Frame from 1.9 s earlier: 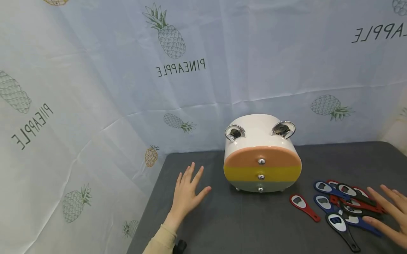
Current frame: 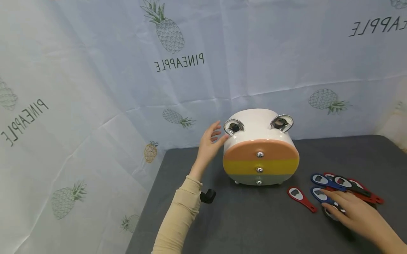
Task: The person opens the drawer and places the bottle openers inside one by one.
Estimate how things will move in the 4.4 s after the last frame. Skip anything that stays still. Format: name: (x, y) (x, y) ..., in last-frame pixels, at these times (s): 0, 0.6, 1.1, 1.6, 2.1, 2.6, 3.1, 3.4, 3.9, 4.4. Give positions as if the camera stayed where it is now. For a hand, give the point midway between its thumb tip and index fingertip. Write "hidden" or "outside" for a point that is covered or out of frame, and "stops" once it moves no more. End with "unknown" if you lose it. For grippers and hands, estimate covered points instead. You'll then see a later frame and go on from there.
left hand: (225, 129) (230, 127) (231, 126) (234, 134) (237, 139) stops
right hand: (324, 202) (296, 192) (281, 179) (273, 172) (271, 168) (264, 160) (261, 158) (261, 157) (260, 156) (263, 160)

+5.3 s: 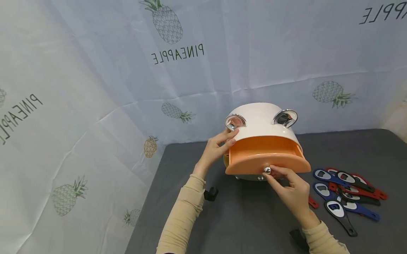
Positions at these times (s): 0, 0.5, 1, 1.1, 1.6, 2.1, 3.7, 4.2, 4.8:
right hand: (270, 173) (271, 180) (272, 187) (272, 187) (276, 190) (303, 190) (347, 222) unknown

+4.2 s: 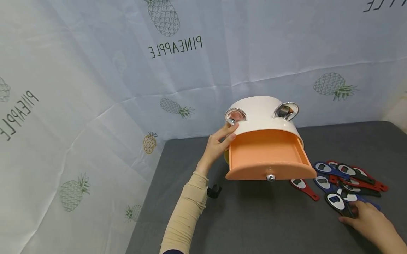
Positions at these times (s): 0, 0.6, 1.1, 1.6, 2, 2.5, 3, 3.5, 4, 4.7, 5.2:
black bottle opener: (342, 206) (342, 204) (346, 194) (348, 181) (342, 166) (323, 151) (296, 143) (275, 148) (264, 150) (257, 149) (256, 150)

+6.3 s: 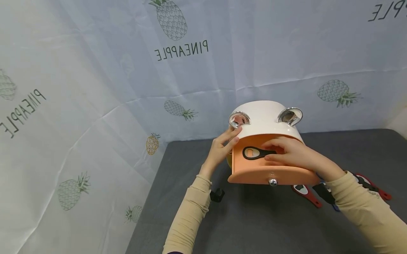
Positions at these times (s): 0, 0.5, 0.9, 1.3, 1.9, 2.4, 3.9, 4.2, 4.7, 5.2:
red bottle opener: (307, 194) (307, 194) (307, 194) (307, 194) (307, 194) (307, 194) (311, 193) (317, 192) (327, 181) (334, 174)
right hand: (265, 154) (273, 150) (288, 146) (308, 147) (332, 166) (328, 181) (319, 200) (324, 198) (336, 187) (343, 180)

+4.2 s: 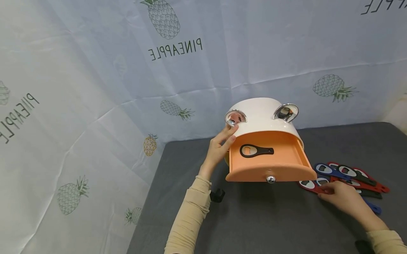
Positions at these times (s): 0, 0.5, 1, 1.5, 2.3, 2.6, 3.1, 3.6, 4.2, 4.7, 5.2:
red bottle opener: (315, 188) (325, 177) (330, 169) (337, 159) (331, 149) (321, 146) (302, 144) (284, 143) (270, 148) (262, 150) (260, 148)
right hand: (322, 194) (333, 183) (340, 175) (348, 166) (343, 156) (333, 154) (312, 150) (293, 149) (280, 152) (272, 153) (268, 151)

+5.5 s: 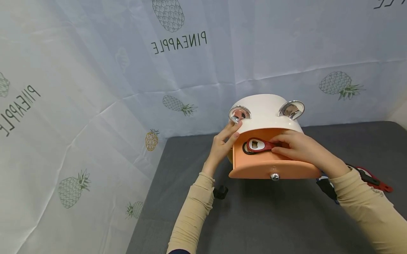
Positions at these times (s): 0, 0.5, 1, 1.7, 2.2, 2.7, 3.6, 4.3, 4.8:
right hand: (273, 148) (273, 149) (273, 148) (276, 147) (284, 144) (299, 140) (329, 140) (343, 161) (340, 173)

